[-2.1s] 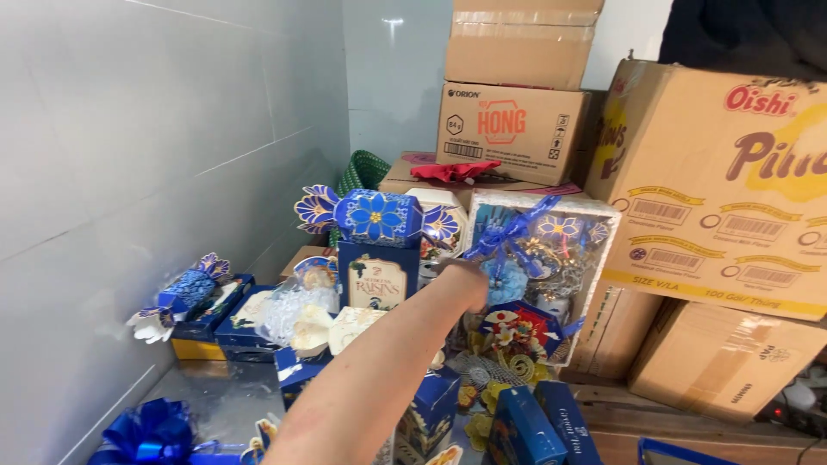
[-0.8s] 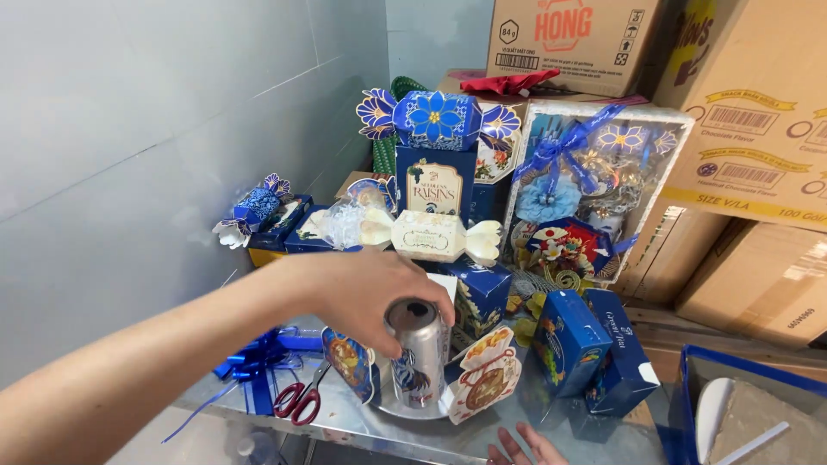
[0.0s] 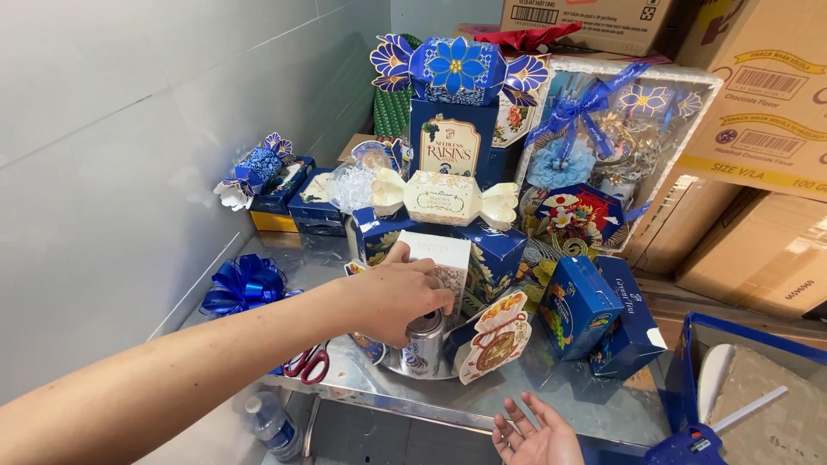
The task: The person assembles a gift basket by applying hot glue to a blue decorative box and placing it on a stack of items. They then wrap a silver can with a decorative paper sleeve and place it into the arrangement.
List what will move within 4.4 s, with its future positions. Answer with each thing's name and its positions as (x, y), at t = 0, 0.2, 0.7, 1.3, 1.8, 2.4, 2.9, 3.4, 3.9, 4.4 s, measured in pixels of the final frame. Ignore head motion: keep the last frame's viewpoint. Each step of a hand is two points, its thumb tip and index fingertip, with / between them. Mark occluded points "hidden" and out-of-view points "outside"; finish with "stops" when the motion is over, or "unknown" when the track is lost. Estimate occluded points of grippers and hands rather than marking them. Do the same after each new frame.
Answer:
silver Tiger beer can: (423, 341) (424, 341) (426, 343) (419, 358) (438, 410) (415, 342) (424, 345) stops
left hand: (402, 337)/(443, 311) (406, 354)/(454, 306) (415, 359)/(447, 309) (406, 369)/(436, 322) (402, 402)/(444, 341) (396, 344)/(441, 331) (406, 342)/(455, 322) (415, 355)/(450, 308) (416, 357)/(451, 310) (419, 358)/(452, 303)
right hand: (534, 394)/(523, 398) (529, 393)/(520, 395) (527, 393)/(518, 396) (477, 392)/(454, 413) (462, 430)/(462, 375) (437, 418)/(438, 401) (430, 450)/(433, 423) (494, 390)/(523, 363) (460, 397)/(498, 366) (421, 405)/(463, 369)

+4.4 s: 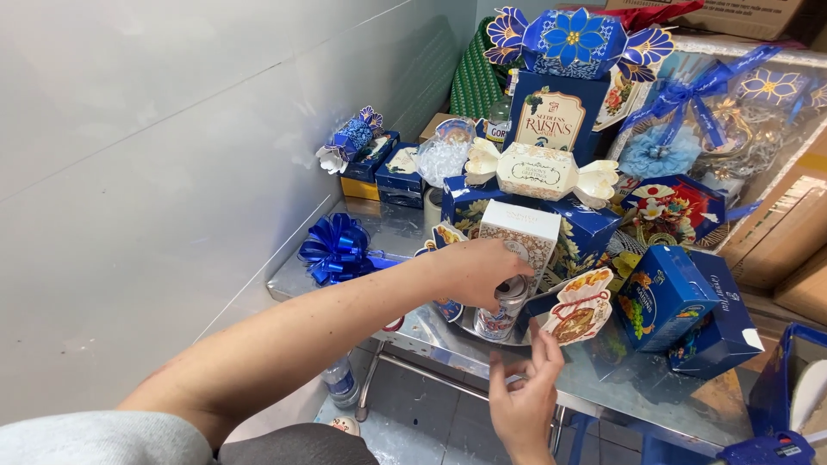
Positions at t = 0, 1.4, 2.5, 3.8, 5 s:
silver Tiger beer can: (501, 307) (500, 307) (507, 324) (537, 405) (553, 403)
left hand: (497, 314)/(534, 270) (492, 313)/(519, 275) (493, 327)/(521, 305) (536, 405)/(557, 377) (516, 395)/(533, 388)
right hand: (494, 358)/(538, 332) (478, 363)/(504, 339) (503, 384)/(518, 394) (569, 369)/(534, 418) (519, 425)/(550, 368)

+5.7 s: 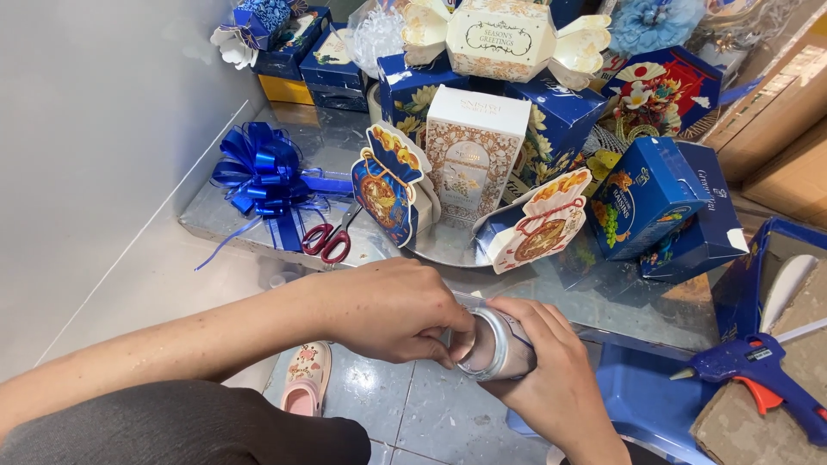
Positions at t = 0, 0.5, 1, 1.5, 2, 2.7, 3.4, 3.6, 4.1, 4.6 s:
silver Tiger beer can: (496, 345) (509, 330) (501, 328) (514, 330) (512, 337) (512, 340) (522, 329) (503, 332) (513, 316) (508, 323)
left hand: (442, 355)/(450, 356) (471, 324)/(476, 330) (462, 339)/(460, 337) (467, 291)/(452, 297) (492, 310)/(501, 305) (494, 290)/(479, 290) (467, 286)/(479, 283) (484, 283)/(505, 265) (486, 302)/(500, 296) (480, 296)/(494, 290)
right hand: (475, 372)/(488, 308) (498, 375)/(510, 292) (472, 361)/(496, 297) (478, 344)/(497, 295) (478, 344)/(495, 291) (478, 331)/(490, 298) (562, 282)/(488, 295) (516, 301)/(495, 298) (482, 331)/(505, 275) (481, 327)/(497, 272)

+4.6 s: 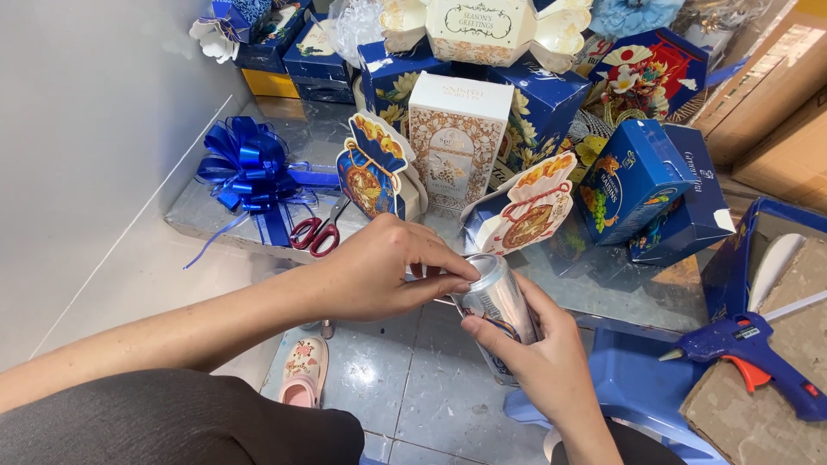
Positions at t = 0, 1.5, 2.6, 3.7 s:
silver Tiger beer can: (496, 314) (474, 322) (462, 292) (207, 218)
left hand: (465, 288)/(479, 281) (421, 266)/(414, 277) (277, 265)/(281, 259) outside
right hand: (469, 319)/(485, 263) (445, 316)/(449, 296) (413, 308)/(472, 249) (206, 245)/(172, 134)

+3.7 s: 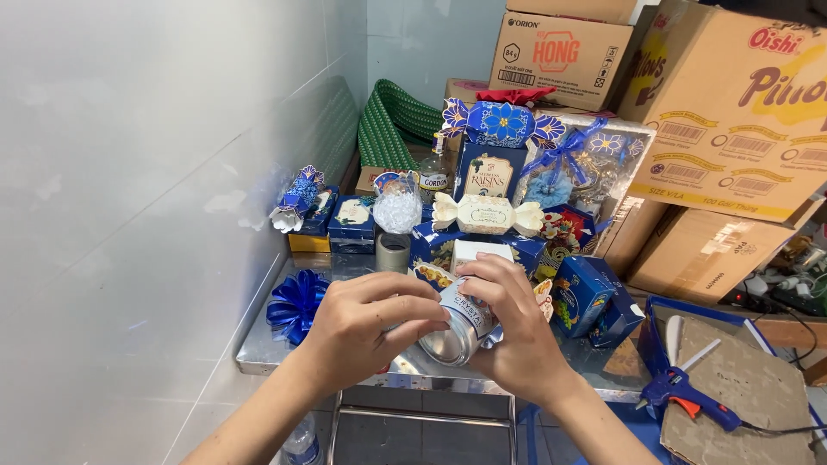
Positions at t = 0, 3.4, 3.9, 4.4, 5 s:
silver Tiger beer can: (459, 322) (537, 361) (539, 430) (516, 441) (515, 432)
left hand: (443, 322)/(444, 316) (339, 430)/(349, 395) (529, 430)/(523, 423) (497, 437)/(491, 437) (444, 400)/(440, 413)
right hand: (442, 338)/(459, 289) (492, 366)/(564, 340) (520, 437)/(554, 419) (496, 454)/(526, 433) (503, 449)/(515, 415)

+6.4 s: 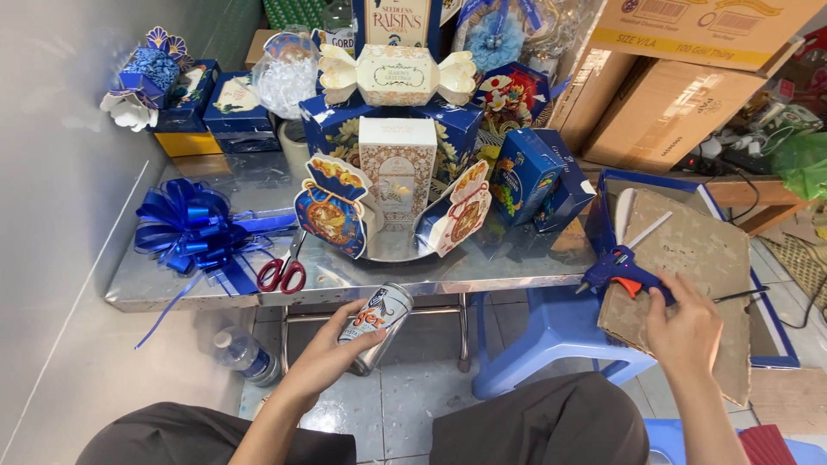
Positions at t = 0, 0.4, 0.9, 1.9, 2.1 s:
silver Tiger beer can: (375, 327) (378, 339) (434, 343) (454, 350) (455, 350)
left hand: (380, 328)/(373, 303) (363, 333)/(367, 314) (400, 344)/(415, 328) (412, 363)/(415, 351) (409, 362)/(413, 356)
right hand: (658, 293)/(656, 276) (429, 350)/(433, 330) (431, 357)/(431, 331) (448, 338)/(444, 337) (447, 339)/(447, 335)

